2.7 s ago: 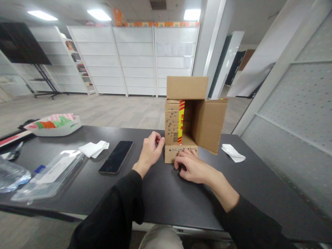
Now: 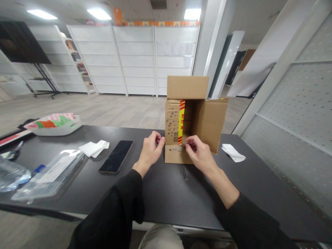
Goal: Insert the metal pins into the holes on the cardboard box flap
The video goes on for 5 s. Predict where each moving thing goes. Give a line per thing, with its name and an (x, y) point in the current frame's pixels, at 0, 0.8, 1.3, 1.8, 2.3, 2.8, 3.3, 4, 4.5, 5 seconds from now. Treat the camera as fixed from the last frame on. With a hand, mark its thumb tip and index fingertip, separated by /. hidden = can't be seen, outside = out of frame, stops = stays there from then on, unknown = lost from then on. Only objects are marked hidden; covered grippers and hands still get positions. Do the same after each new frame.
thin metal pin: (184, 172) (184, 172) (184, 172) (184, 172) (184, 172) (184, 172) (183, 172) (178, 174) (174, 175) (172, 173)
right hand: (187, 144)/(186, 144) (185, 148)/(181, 148) (185, 149)/(180, 148) (187, 149)/(184, 150) (188, 150)/(183, 151) (187, 163)/(180, 161) (187, 169)/(179, 167) (183, 170)/(178, 173) (179, 171)/(176, 174) (179, 170)/(174, 173)

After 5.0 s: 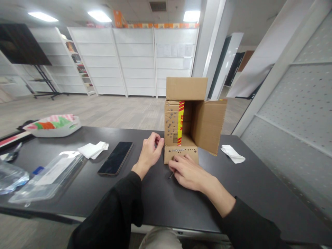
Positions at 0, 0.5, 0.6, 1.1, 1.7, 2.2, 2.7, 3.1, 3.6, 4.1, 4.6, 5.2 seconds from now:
thin metal pin: (172, 175) (180, 152) (182, 150) (186, 146) (186, 148) stops
right hand: (178, 172)/(174, 174) (182, 156)/(181, 156) (184, 152)/(184, 152) (188, 149)/(188, 147) (188, 148)/(188, 147) (185, 150)/(184, 149) (186, 149)/(185, 149) (186, 149)/(185, 150) (188, 149)/(187, 149) (188, 149)/(186, 149) (187, 151)/(185, 151) (187, 149)/(183, 150)

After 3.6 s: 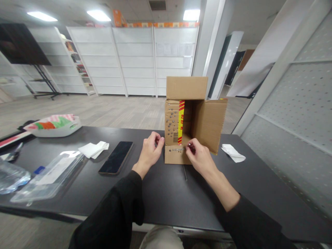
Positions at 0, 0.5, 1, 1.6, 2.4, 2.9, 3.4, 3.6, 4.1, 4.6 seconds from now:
thin metal pin: (185, 173) (185, 173) (185, 173) (185, 173) (185, 173) (185, 173) (183, 170) (180, 171) (182, 163) (183, 154)
right hand: (188, 148)/(187, 148) (188, 148)/(187, 148) (188, 150)/(185, 150) (188, 148)/(184, 150) (189, 151)/(185, 150) (189, 152)/(185, 152) (188, 171)/(181, 170) (186, 175)/(179, 175) (184, 175)/(181, 177) (186, 156)/(185, 156)

